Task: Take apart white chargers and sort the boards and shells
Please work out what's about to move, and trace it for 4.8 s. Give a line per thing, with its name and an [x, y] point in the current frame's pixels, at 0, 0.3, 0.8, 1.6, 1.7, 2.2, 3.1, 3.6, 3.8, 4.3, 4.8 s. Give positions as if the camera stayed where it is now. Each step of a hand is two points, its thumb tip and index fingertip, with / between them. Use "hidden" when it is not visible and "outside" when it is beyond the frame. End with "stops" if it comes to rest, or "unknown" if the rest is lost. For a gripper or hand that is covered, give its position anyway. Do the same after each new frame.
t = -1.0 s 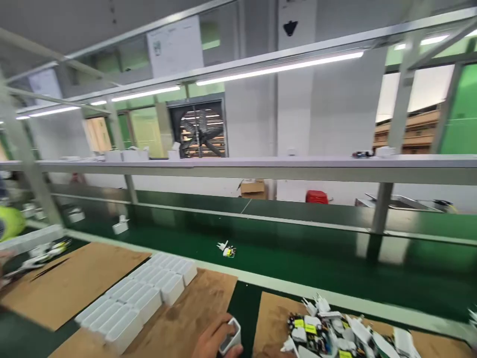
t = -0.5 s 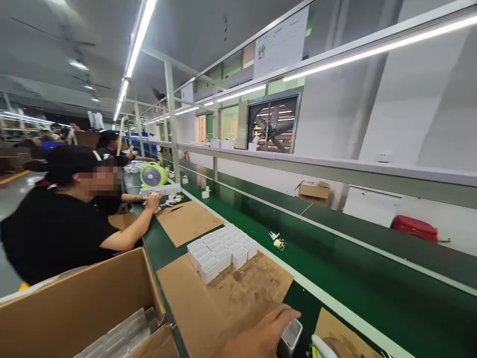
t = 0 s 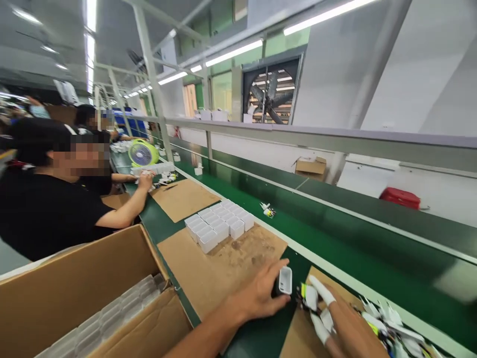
white charger shell: [285, 280] [286, 275] [291, 282] [291, 286] [291, 285] [290, 286] [283, 319] [280, 308] [281, 302] [274, 295] [274, 296]
charger circuit board with white plug cap: [307, 296] [310, 286] [309, 286] [307, 288] [306, 288] [304, 288] [278, 305] [275, 296] [275, 289] [265, 291] [265, 292]
left hand: [285, 304]/[289, 263] [286, 289]/[289, 258] [289, 293]/[296, 262] [290, 293]/[301, 266] [289, 294]/[301, 266] [291, 297]/[302, 267] [285, 323]/[283, 273] [277, 315]/[268, 264] [273, 317]/[260, 262] [270, 301]/[264, 262] [269, 302]/[265, 265]
right hand: [328, 319]/[315, 279] [328, 306]/[321, 269] [319, 305]/[315, 270] [320, 310]/[311, 272] [320, 310]/[311, 272] [319, 312]/[309, 272] [303, 330]/[290, 308] [293, 318]/[282, 295] [287, 314]/[277, 290] stops

